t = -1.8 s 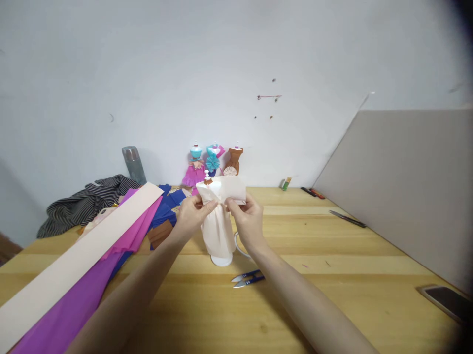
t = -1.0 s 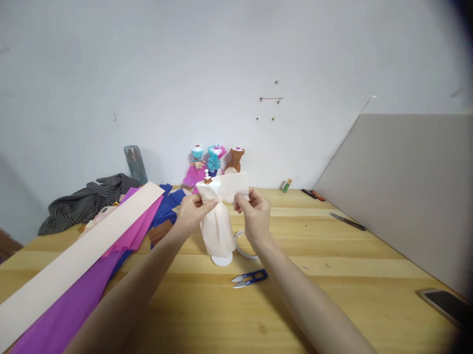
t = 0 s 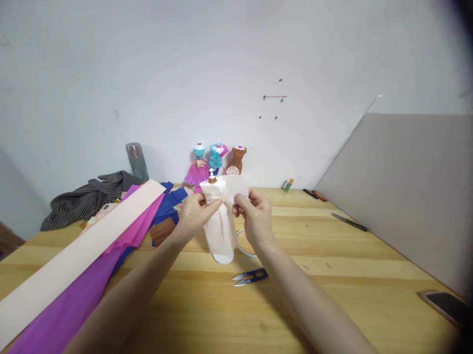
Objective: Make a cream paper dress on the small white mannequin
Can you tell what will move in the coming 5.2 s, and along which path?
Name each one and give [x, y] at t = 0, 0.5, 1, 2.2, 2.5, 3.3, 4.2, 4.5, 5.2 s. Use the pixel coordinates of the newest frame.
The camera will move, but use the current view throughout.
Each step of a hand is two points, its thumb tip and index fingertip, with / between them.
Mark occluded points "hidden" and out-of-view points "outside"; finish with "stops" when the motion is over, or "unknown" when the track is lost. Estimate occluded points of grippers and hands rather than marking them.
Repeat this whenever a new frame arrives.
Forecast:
short cream paper strip: [233, 189] [231, 192] [232, 190] [226, 192] [225, 192] [218, 192] [225, 193] [228, 195] [230, 197]
left hand: [221, 201]/[220, 202] [221, 201]/[220, 203] [219, 205]/[221, 206] [226, 213]/[227, 201] [224, 209]/[225, 200] [221, 198]/[222, 194] [225, 203]/[224, 202] [233, 210]/[226, 203] [232, 212]/[227, 204]
right hand: [235, 197]/[240, 201] [232, 199]/[234, 207] [232, 199]/[233, 205] [236, 209]/[220, 213] [235, 209]/[220, 212] [238, 211]/[232, 225] [229, 201]/[232, 203] [230, 201]/[233, 203] [228, 204]/[234, 206]

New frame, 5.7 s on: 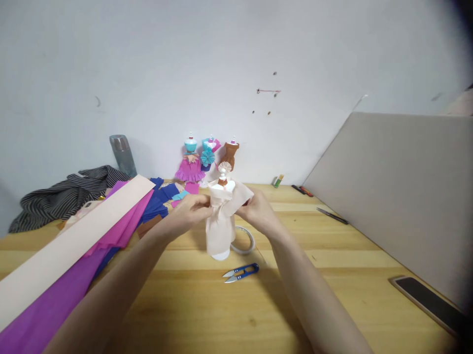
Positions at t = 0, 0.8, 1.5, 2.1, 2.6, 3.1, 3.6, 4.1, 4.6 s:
short cream paper strip: [234, 199] [226, 190] stops
left hand: [218, 211]/[225, 212] [212, 201]/[214, 204] [211, 200]/[208, 208] stops
right hand: [225, 205]/[228, 202] [218, 202]/[225, 207] [230, 198]/[229, 210] [236, 202]/[233, 178] [237, 207]/[228, 210] [237, 211]/[226, 205] [232, 204]/[231, 210] [233, 199]/[238, 207] [233, 204]/[230, 203]

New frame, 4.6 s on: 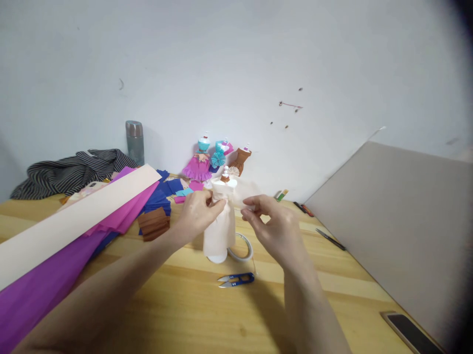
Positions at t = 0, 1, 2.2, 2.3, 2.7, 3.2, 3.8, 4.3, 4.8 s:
small mannequin in cream paper dress: [220, 220] [222, 221] [226, 224] [227, 224] [226, 225] [225, 223] [225, 223] [226, 229] hidden
short cream paper strip: [242, 193] [247, 193] [234, 199] [234, 200] [237, 196] [238, 195] [236, 196] [237, 199] hidden
left hand: [223, 200]/[216, 209] [225, 202]/[217, 212] [228, 214]/[230, 213] [230, 216]/[231, 214] [233, 216]/[229, 211] [229, 213]/[227, 211] [233, 216]/[230, 210] [235, 217]/[230, 214] unknown
right hand: [246, 209]/[244, 207] [262, 208]/[266, 214] [245, 214]/[239, 195] [246, 217]/[238, 195] [240, 219]/[231, 197] [241, 214]/[234, 218] [238, 217]/[225, 217] [239, 222]/[220, 218] [239, 238]/[218, 227]

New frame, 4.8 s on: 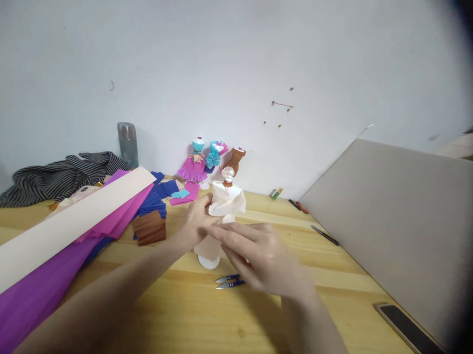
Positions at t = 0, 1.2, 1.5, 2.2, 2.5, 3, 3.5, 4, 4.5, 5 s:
small mannequin in cream paper dress: hidden [218, 223] [205, 212] [217, 205] [204, 218] [181, 243] [173, 255] [180, 257] stops
short cream paper strip: hidden [233, 206] [225, 203] [234, 215] [221, 226] [206, 245] [204, 242] [214, 240] [218, 244] [221, 246]
blue thread snips: [231, 281] [231, 281] [231, 281] [238, 281] [258, 268] [244, 268] [242, 258] [246, 250] [246, 252] [244, 254]
right hand: [233, 239]/[212, 229] [256, 205]/[250, 202] [254, 202]/[248, 197] [252, 287]/[241, 285] [260, 275]/[253, 274] [239, 267]/[237, 278] [244, 265]/[237, 254] [246, 255]/[240, 245] [245, 257]/[239, 251] [241, 258]/[237, 256]

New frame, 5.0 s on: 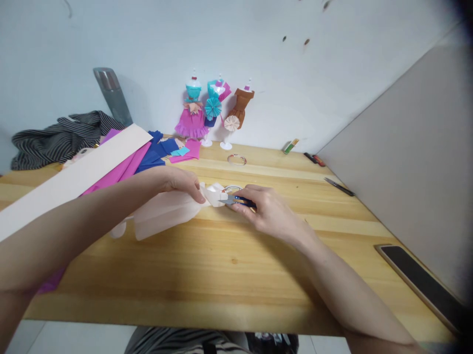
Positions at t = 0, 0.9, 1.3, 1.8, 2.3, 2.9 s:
small mannequin in cream paper dress: [174, 206] [174, 207] [175, 207] [178, 206] [181, 206] [185, 205]
left hand: [206, 204]/[198, 202] [206, 205]/[199, 204] [206, 205]/[201, 204] [209, 203]/[203, 200] [211, 203]/[204, 200] [215, 202]/[209, 201]

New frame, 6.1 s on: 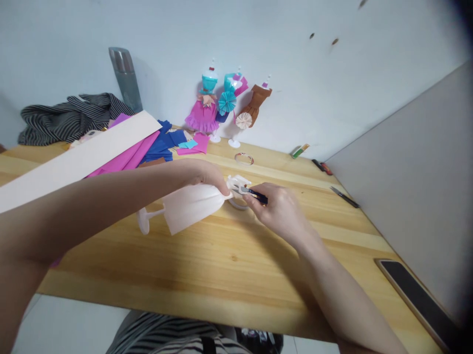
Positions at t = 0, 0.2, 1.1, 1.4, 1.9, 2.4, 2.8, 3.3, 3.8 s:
small mannequin in cream paper dress: [200, 203] [202, 200] [217, 180] [220, 182] [224, 182] [230, 175] stops
short cream paper strip: [236, 185] [237, 181] [245, 147] [244, 147] [248, 143] stops
blue thread snips: [250, 193] [258, 189] [267, 168] [257, 164] [253, 162] [251, 161] [249, 161] stops
right hand: [246, 195]/[247, 199] [254, 191]/[253, 190] [270, 171]/[274, 156] [260, 167]/[262, 150] [254, 164]/[256, 151] [251, 165]/[253, 148] [249, 165]/[250, 149] [247, 166]/[247, 152] [249, 167]/[251, 153]

